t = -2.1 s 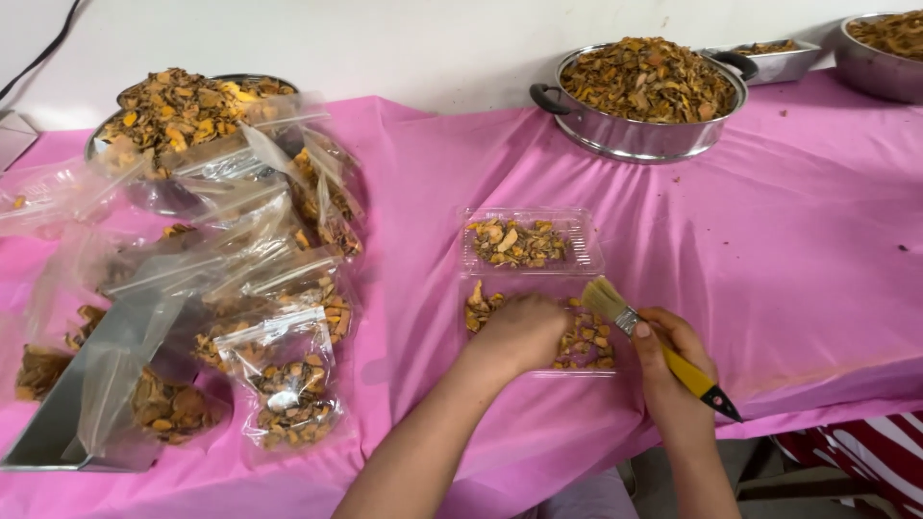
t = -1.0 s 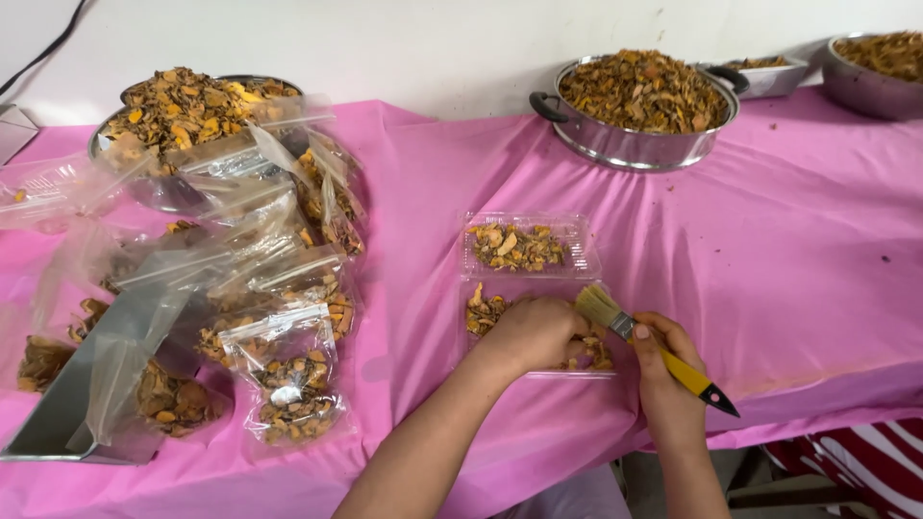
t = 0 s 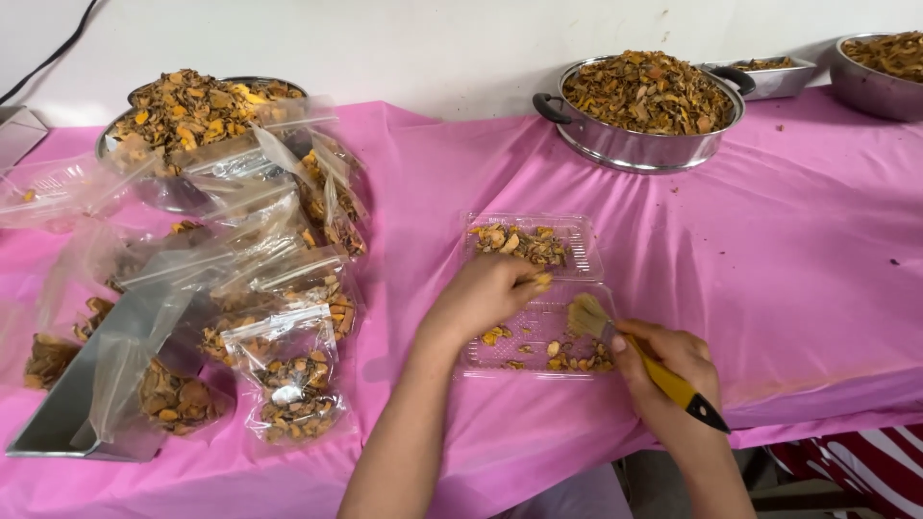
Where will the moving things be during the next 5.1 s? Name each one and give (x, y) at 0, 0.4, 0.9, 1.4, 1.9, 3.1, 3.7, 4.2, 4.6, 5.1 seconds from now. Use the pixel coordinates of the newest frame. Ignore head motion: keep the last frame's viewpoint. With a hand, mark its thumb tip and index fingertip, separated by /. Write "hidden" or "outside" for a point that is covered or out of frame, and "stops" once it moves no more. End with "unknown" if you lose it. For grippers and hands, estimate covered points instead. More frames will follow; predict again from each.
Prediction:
yellow-handled paintbrush: (645, 362) (652, 359) (672, 356) (667, 351) (693, 368) (651, 364) (629, 358) (667, 376) (651, 367) (668, 395)
left hand: (544, 287)/(525, 297) (458, 305)/(463, 311) (588, 367)/(580, 324) (600, 367)/(604, 336) (592, 312)/(597, 305) (573, 287)/(582, 269) (566, 276)/(573, 256) (493, 316)/(496, 301) (548, 369)/(579, 340) (583, 320)/(599, 309)
right hand: (618, 345)/(616, 327) (627, 343)/(629, 323) (649, 337)/(651, 320) (645, 329)/(645, 318) (672, 348)/(678, 331) (621, 339)/(626, 322) (613, 346)/(610, 335) (640, 354)/(640, 335) (629, 348)/(631, 332) (639, 374)/(638, 348)

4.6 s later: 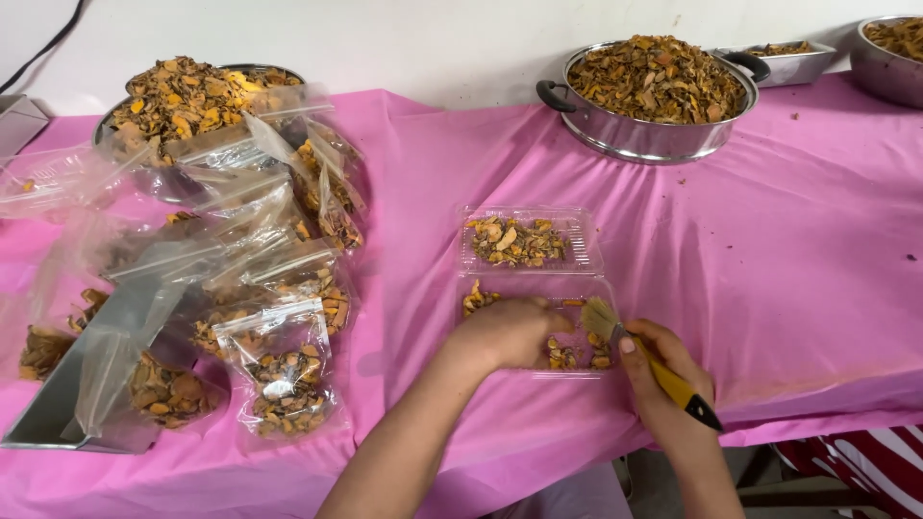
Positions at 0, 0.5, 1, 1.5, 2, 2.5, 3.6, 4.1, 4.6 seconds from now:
yellow-handled paintbrush: (649, 363) (665, 393) (681, 387) (657, 371) (571, 330) (569, 349) (598, 318) (564, 323) (569, 323)
dried turmeric slice: hidden hidden (580, 297) (544, 271) hidden hidden hidden hidden hidden
left hand: (544, 363)/(577, 334) (580, 314)/(597, 303) (587, 297)/(605, 288) (545, 276)/(563, 265) (500, 322)/(500, 305) (483, 329)/(499, 318) (524, 311)/(512, 305) (509, 300)/(509, 295) (499, 293)/(504, 296)
right hand: (627, 343)/(630, 326) (635, 371)/(635, 344) (643, 360)/(639, 342) (627, 356)/(623, 332) (542, 318)/(541, 307) (546, 344)/(539, 347) (569, 308)/(564, 295) (542, 321)/(529, 299) (543, 323)/(535, 301)

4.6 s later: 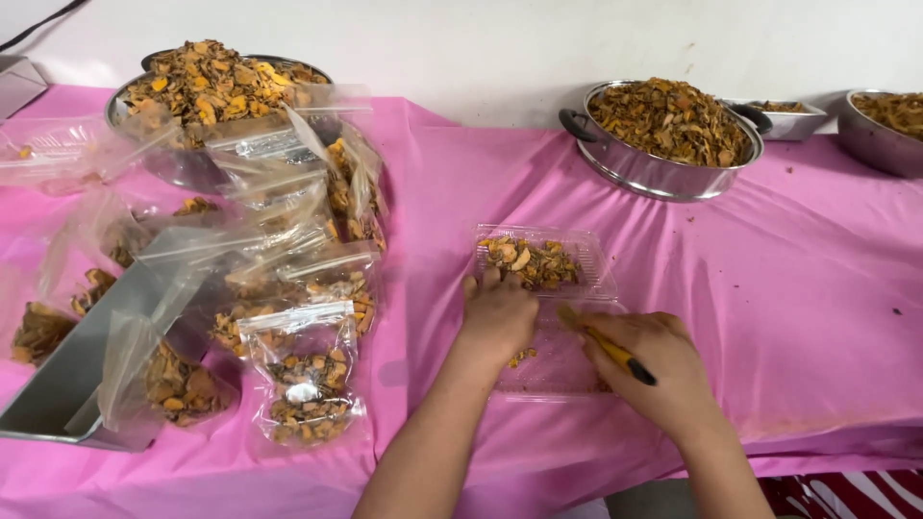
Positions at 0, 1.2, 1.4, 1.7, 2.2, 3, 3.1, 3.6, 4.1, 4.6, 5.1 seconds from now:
yellow-handled paintbrush: (606, 345) (592, 310) (610, 312) (728, 333) (706, 351) (755, 368) (759, 372) (703, 383) (743, 374) (730, 377) (741, 405)
left hand: (524, 309)/(526, 312) (522, 317)/(524, 315) (523, 319)/(524, 315) (541, 324)/(539, 300) (619, 390)/(614, 349) (688, 365)/(676, 367) (672, 350)/(669, 367) (640, 298)/(640, 297) (518, 314)/(520, 319) (631, 382)/(620, 353) (626, 330)/(639, 332)
right hand: (580, 343)/(571, 320) (576, 306)/(589, 305) (583, 311)/(587, 307) (698, 315)/(685, 309) (701, 327)/(681, 328) (775, 352)/(752, 346) (778, 354)/(753, 346) (705, 366)/(700, 348) (740, 353)/(725, 346) (732, 356)/(717, 352) (737, 376)/(727, 358)

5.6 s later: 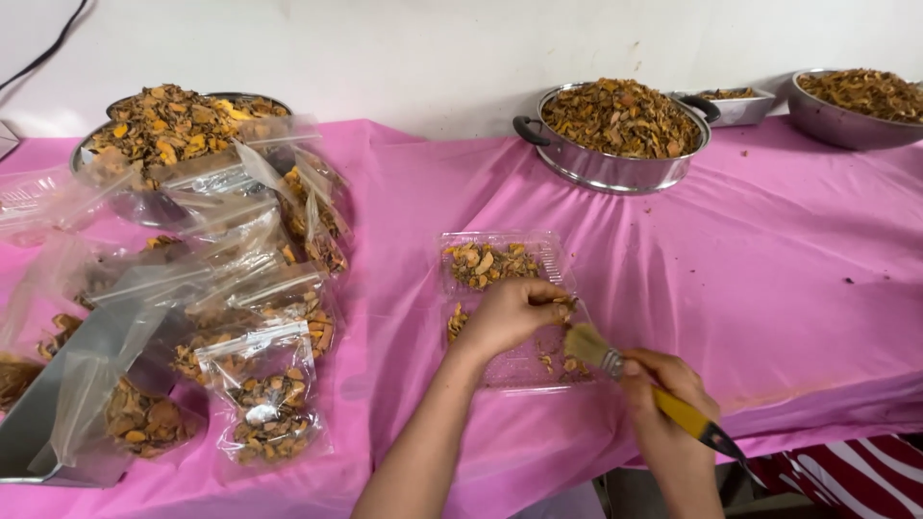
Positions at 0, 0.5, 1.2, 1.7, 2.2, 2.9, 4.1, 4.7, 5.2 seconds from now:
yellow-handled paintbrush: (652, 392) (651, 383) (672, 359) (668, 360) (645, 357) (636, 357) (666, 371) (667, 362) (636, 363)
left hand: (568, 314)/(576, 298) (571, 309)/(581, 295) (471, 293)/(475, 309) (575, 350)/(569, 327) (576, 375)/(577, 338) (569, 351)/(558, 363) (519, 294)/(526, 298) (503, 301)/(518, 292) (566, 370)/(570, 344)
right hand: (635, 367)/(633, 353) (631, 363)/(630, 350) (664, 338)/(650, 334) (659, 340)/(645, 337) (629, 337)/(632, 328) (618, 339)/(626, 328) (635, 351)/(634, 336) (653, 340)/(643, 336) (617, 345)/(618, 330)

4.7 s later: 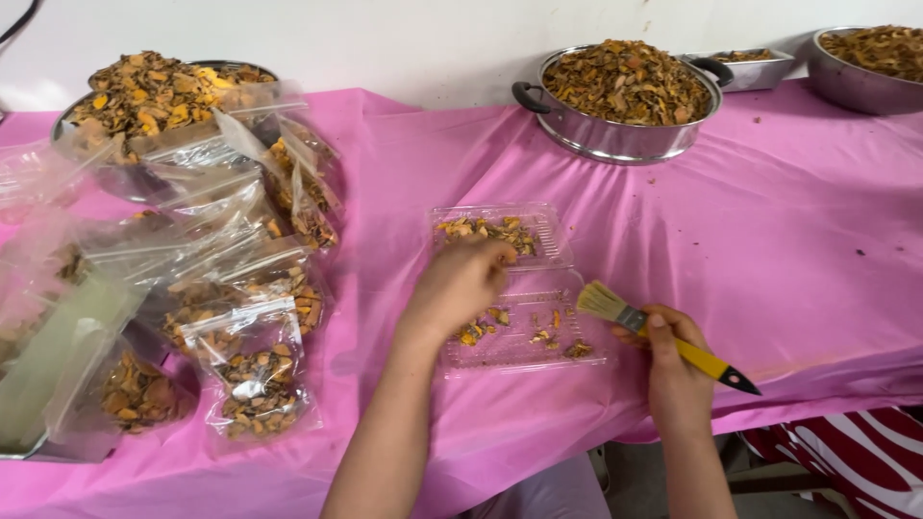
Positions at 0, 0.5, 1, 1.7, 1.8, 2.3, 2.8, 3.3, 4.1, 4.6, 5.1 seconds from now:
yellow-handled paintbrush: (668, 339) (635, 340) (632, 341) (628, 342) (628, 343) (626, 344) (625, 344) (621, 341) (641, 376) (660, 379) (658, 381)
left hand: (499, 277)/(514, 268) (563, 348)/(569, 321) (563, 342)/(569, 342) (565, 346)/(563, 335) (566, 358)/(568, 338) (578, 352)/(574, 340) (556, 356)/(553, 350) (578, 360)/(573, 346) (568, 314)/(569, 319) (567, 312)/(565, 316) (572, 301)/(585, 292)
right hand: (653, 317)/(644, 313) (616, 322)/(618, 306) (619, 322)/(621, 306) (618, 324)/(620, 310) (618, 323)/(620, 309) (613, 323)/(619, 308) (611, 322)/(619, 306) (604, 324)/(613, 308) (628, 358)/(630, 335) (634, 356)/(637, 335) (634, 363)/(639, 335)

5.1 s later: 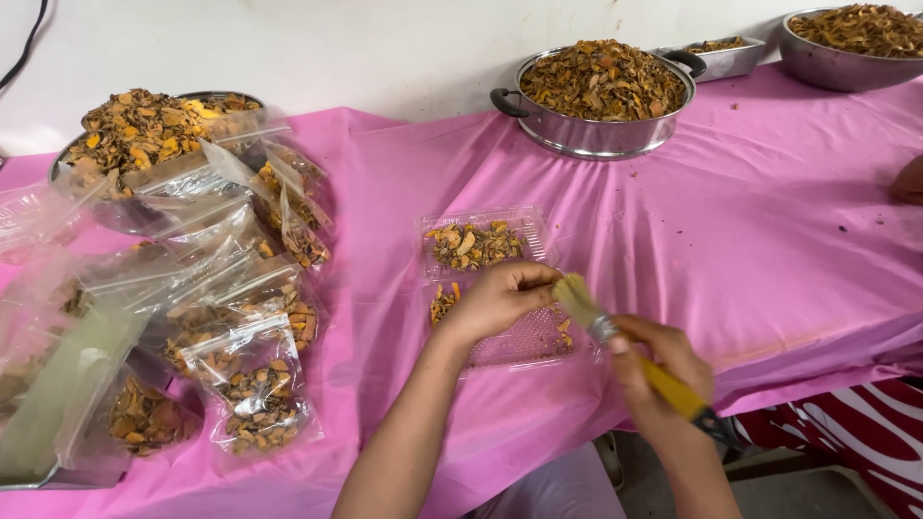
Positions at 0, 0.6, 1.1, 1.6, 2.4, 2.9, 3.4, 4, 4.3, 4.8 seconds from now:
yellow-handled paintbrush: (640, 362) (639, 343) (641, 336) (611, 331) (636, 327) (631, 370) (634, 337) (616, 337) stops
left hand: (556, 293)/(569, 283) (459, 281)/(451, 293) (508, 304)/(508, 295) (580, 355)/(568, 324) (561, 315)/(557, 315) (547, 294)/(547, 301) (450, 287)/(446, 309) (550, 325)/(546, 314) (567, 322)/(559, 319) (567, 315)/(561, 310)
right hand: (616, 347)/(620, 320) (615, 326)/(615, 314) (626, 320)/(621, 308) (594, 317)/(602, 301) (624, 312)/(623, 295) (600, 347)/(588, 347) (615, 320)/(613, 306) (596, 319)/(604, 303) stops

